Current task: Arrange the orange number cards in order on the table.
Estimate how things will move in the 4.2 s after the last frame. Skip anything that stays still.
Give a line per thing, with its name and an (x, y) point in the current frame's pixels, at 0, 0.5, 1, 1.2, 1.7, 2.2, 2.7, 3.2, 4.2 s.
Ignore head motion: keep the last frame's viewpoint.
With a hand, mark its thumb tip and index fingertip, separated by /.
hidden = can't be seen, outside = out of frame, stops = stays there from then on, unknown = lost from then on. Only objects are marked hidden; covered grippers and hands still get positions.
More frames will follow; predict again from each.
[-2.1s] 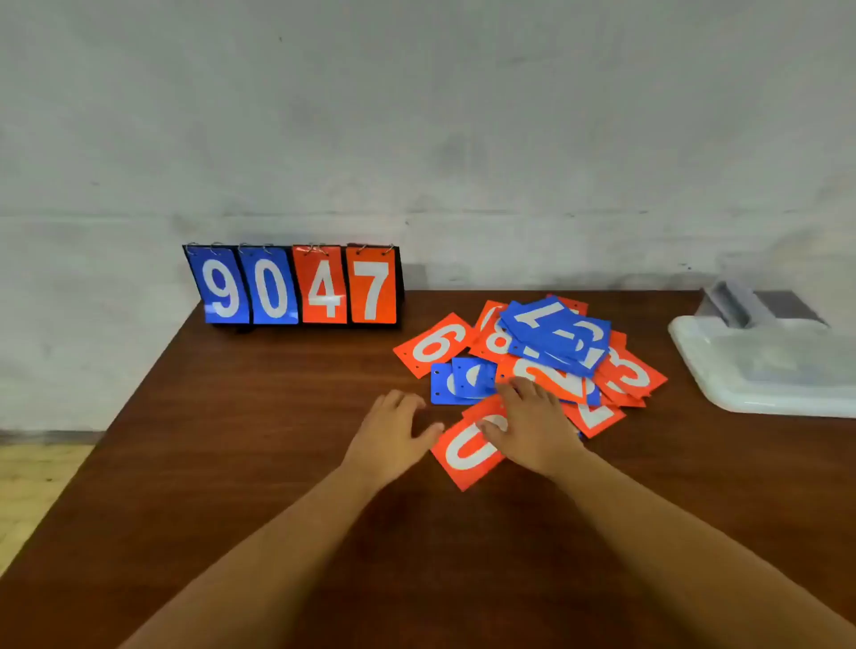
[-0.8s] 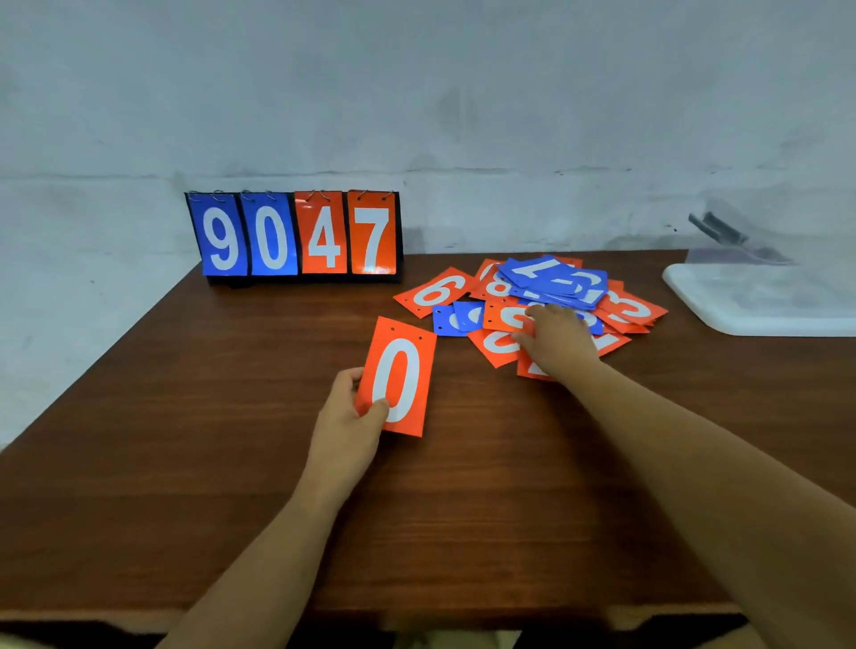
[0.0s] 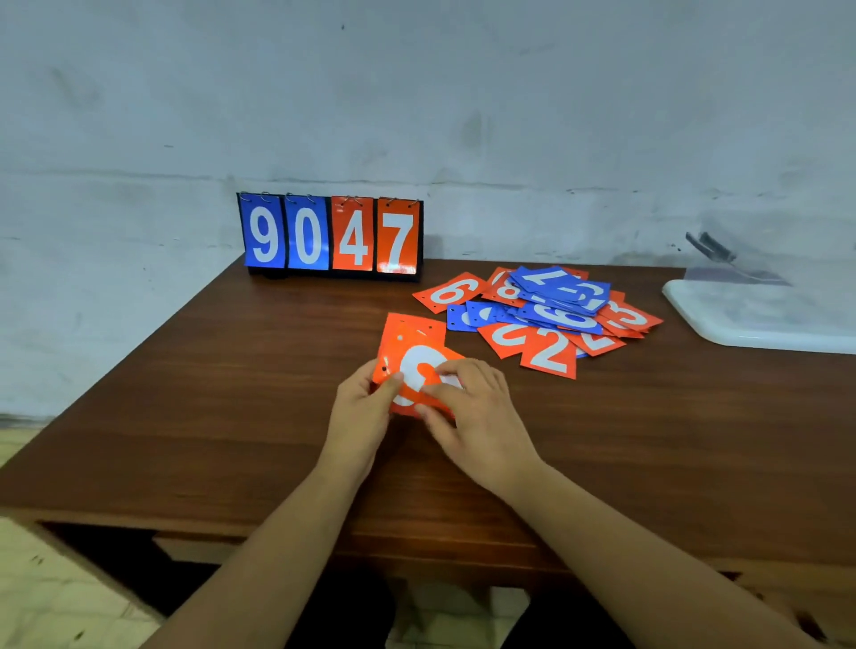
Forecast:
orange 0 card: (408, 345) (307, 375) (215, 406) (208, 406) (193, 411) (167, 418) stops
orange 2 card: (428, 375) (369, 397) (290, 411) (279, 416) (251, 422) stops
orange 2 card: (550, 352) (550, 352) (550, 352) (550, 352) (550, 352) (530, 361) (509, 372) (491, 411) (480, 359)
left hand: (403, 372)/(407, 360) (278, 379)/(294, 360) (171, 412)/(182, 394) (180, 410)/(188, 383) (164, 423)/(183, 397) (423, 333)/(427, 320) (497, 346)/(487, 326) (469, 370)/(471, 358) (461, 356)/(460, 348)
right hand: (426, 405)/(427, 385) (382, 378)/(388, 375) (305, 404)/(326, 396) (287, 411)/(297, 378) (249, 426)/(254, 395) (488, 345)/(506, 321) (505, 390)/(504, 379) (486, 398)/(517, 376) (498, 356)/(500, 362)

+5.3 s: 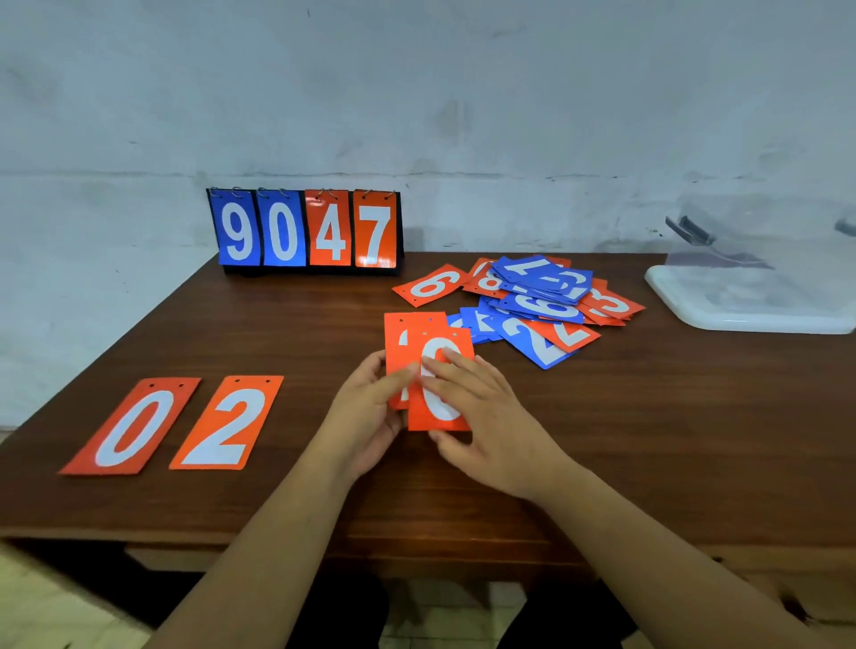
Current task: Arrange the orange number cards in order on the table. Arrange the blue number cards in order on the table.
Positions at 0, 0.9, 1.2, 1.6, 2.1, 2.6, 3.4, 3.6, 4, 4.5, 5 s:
orange 2 card: (408, 351) (228, 418) (242, 421) (238, 421) stops
orange 0 card: (441, 379) (362, 420) (353, 425) (267, 407) (164, 415) (151, 419) stops
blue 6/9 card: hidden hidden hidden hidden hidden hidden (458, 349) (437, 333) (418, 337) (430, 314) (409, 430)
blue 1 card: hidden hidden hidden hidden hidden hidden hidden hidden (502, 331) (447, 350) (424, 370)
left hand: (416, 366)/(419, 354) (206, 405)/(191, 373) (218, 414)/(201, 394) (231, 407)/(220, 376) (112, 413)/(108, 398) (311, 340)/(317, 335) (451, 333)/(446, 312) (429, 319)/(427, 318) (407, 338)/(402, 336) (398, 335)/(433, 337) (398, 370)/(407, 361)
right hand: (432, 430)/(419, 373) (369, 400)/(363, 396) (353, 406)/(357, 395) (265, 386)/(258, 392) (211, 454)/(227, 417) (375, 371)/(394, 348) (527, 298)/(531, 286) (526, 307)/(527, 307) (522, 344)/(519, 337) (470, 390)/(468, 384) (451, 370)/(459, 398)

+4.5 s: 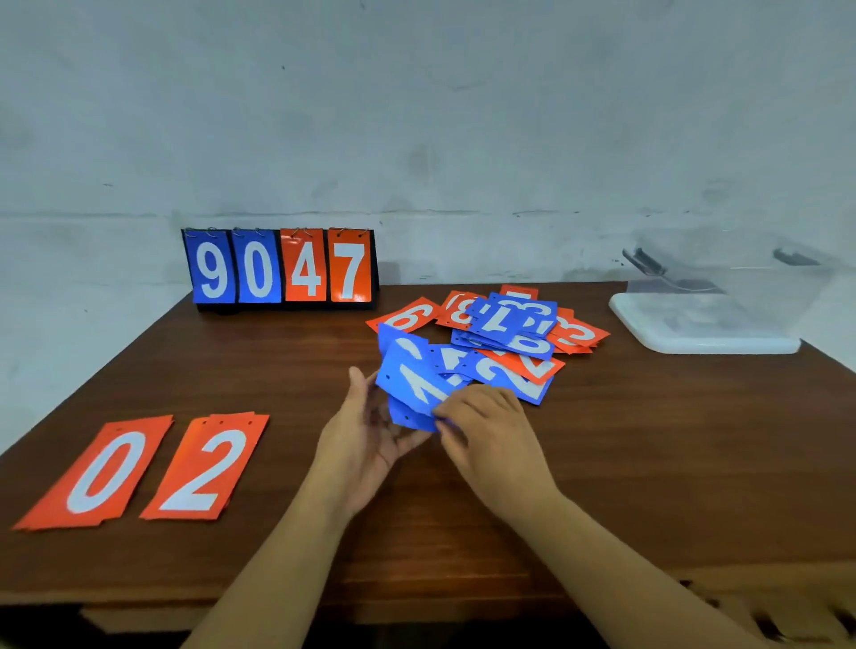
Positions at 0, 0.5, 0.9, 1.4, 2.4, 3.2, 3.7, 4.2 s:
blue 6/9 card: (400, 351) (373, 475) (356, 423) (256, 383) (341, 376) (395, 354) (367, 375) (367, 375)
blue 1 card: (419, 384) (396, 405) (283, 399) (190, 372) stops
blue 1 card: (496, 318) (496, 318) (496, 318) (496, 318) (496, 318) (497, 321) (437, 346) (410, 361)
blue 6 card: (523, 344) (523, 344) (523, 344) (523, 344) (523, 344) (523, 344) (523, 344) (490, 343)
left hand: (369, 372)/(405, 373) (369, 407)/(379, 397) (268, 376)/(259, 381) (153, 360)/(158, 352) (349, 370)/(344, 344) (422, 381)/(418, 364) (418, 347)/(426, 350) (400, 363)/(392, 358)
right hand: (441, 424)/(439, 418) (421, 405)/(431, 432) (399, 401)/(403, 417) (302, 362)/(307, 370) (402, 387)/(409, 365) (484, 345)/(497, 319) (439, 370)/(431, 353) (499, 353)/(493, 338)

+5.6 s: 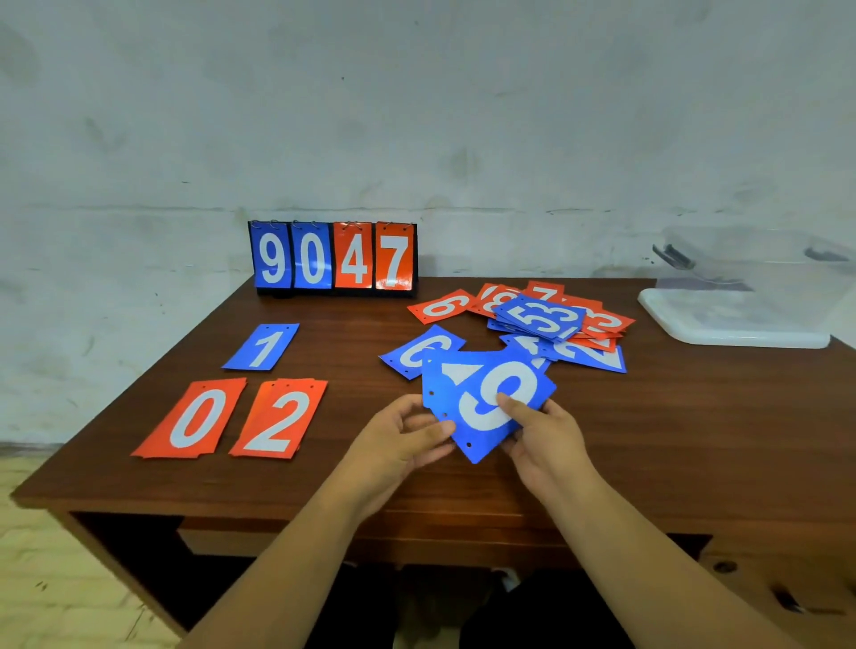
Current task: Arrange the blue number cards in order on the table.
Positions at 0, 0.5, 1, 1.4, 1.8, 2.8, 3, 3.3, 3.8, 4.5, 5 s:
blue 1 card: (452, 379) (441, 378) (455, 380) (373, 388) (368, 387) (268, 350) (274, 348) (266, 350) stops
blue 6 card: (498, 400) (439, 443) (430, 427) (444, 365) (423, 359) stops
orange 9 card: (443, 306) (443, 306) (443, 306) (443, 306) (443, 306) (443, 306) (443, 306) (443, 306) (434, 309) (418, 318) (426, 338)
blue 5 card: (530, 318) (530, 318) (530, 318) (530, 318) (530, 318) (530, 318) (530, 318) (530, 318) (533, 313) (473, 303) (459, 359)
left hand: (452, 426)/(450, 402) (415, 393)/(414, 378) (422, 410)/(413, 406) (352, 375)/(350, 380) (347, 377)/(343, 378) (250, 353)/(251, 345) (268, 331)/(268, 327) (394, 305)/(391, 299) (428, 316)/(410, 299) (406, 332)/(409, 323) (434, 377)/(441, 363)
right hand: (496, 395)/(504, 384) (452, 410)/(460, 394) (441, 416)/(450, 415) (468, 356)/(463, 368) (440, 351)/(454, 350) (343, 362)/(343, 362) (377, 345)/(377, 343) (463, 319)/(469, 309) (497, 317)/(507, 314) (491, 311)/(483, 313) (468, 389)/(480, 382)

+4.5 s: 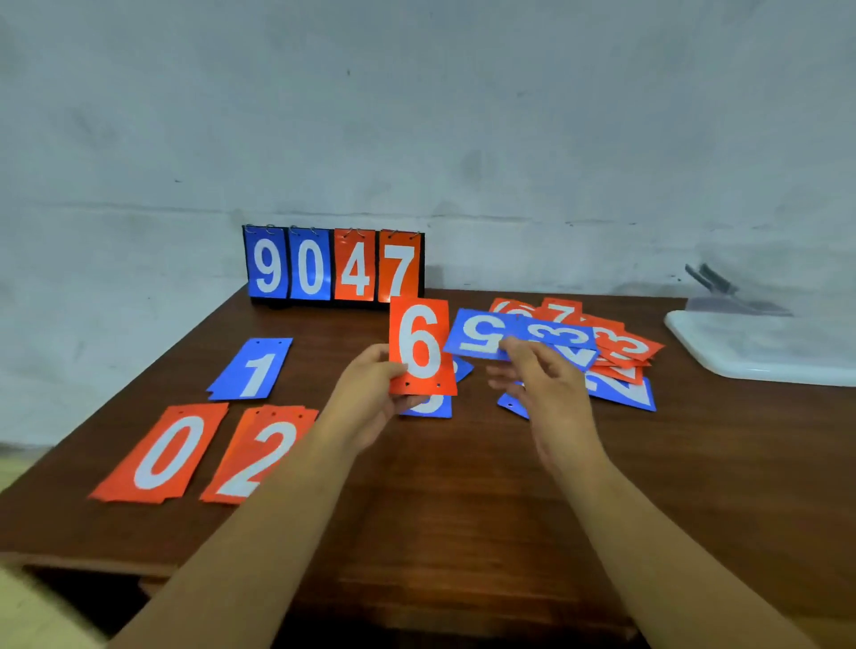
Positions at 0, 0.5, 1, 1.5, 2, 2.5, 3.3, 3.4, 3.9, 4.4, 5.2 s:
orange 9 card: (421, 345) (430, 374) (449, 518) (449, 454) (448, 438) (467, 377) (530, 387) (521, 398) (603, 455) (838, 530) outside
blue 5 card: (487, 335) (468, 400) (456, 474) (428, 419) (363, 404) (356, 370) (370, 380) stops
left hand: (407, 361)/(411, 351) (438, 421)/(446, 403) (427, 442)/(429, 436) (417, 433)/(417, 428) (342, 420)/(335, 407) (335, 381)/(326, 367) (477, 376)/(471, 373) (494, 383)/(484, 373) (576, 449)/(569, 442) (696, 523)/(697, 494) (556, 402)/(550, 375)
right hand: (507, 344)/(497, 346) (477, 433)/(491, 424) (483, 437)/(455, 428) (451, 437)/(446, 431) (458, 429)/(459, 426) (482, 368)/(485, 364) (540, 384)/(543, 381) (532, 392)/(532, 387) (623, 433)/(621, 426) outside (660, 402)/(669, 384)

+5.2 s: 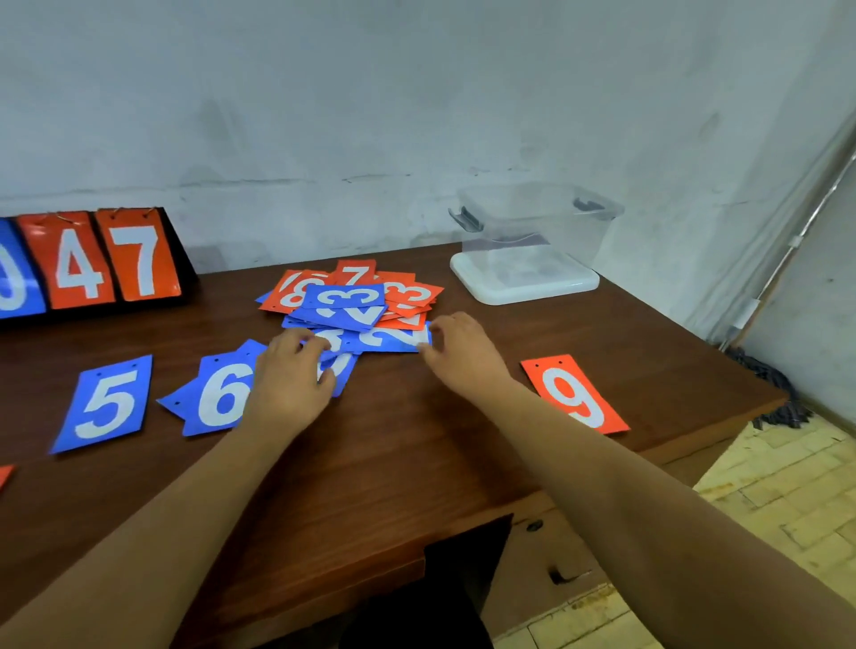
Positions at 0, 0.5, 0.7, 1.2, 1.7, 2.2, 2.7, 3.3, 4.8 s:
blue 2 card: (392, 339) (365, 340) (363, 332) (288, 367) (226, 395) (266, 410) (238, 463) (210, 443) (26, 442)
blue 0 card: (334, 369) (334, 369) (334, 369) (334, 369) (317, 370) (281, 352) (238, 409) (264, 364) outside
left hand: (331, 367)/(324, 342) (337, 372)/(332, 353) (342, 363)/(334, 356) (248, 365)/(232, 359) (171, 382)/(159, 364) (214, 390)/(200, 389) (195, 399)/(185, 380) (168, 399)/(164, 367) outside
right hand: (421, 342)/(431, 323) (366, 339)/(367, 331) (384, 326)/(387, 324) (335, 377)/(339, 351) (316, 389)/(319, 380) (316, 349)/(317, 338) (245, 487)/(247, 453) (297, 381)/(300, 372) (5, 411)/(53, 402)

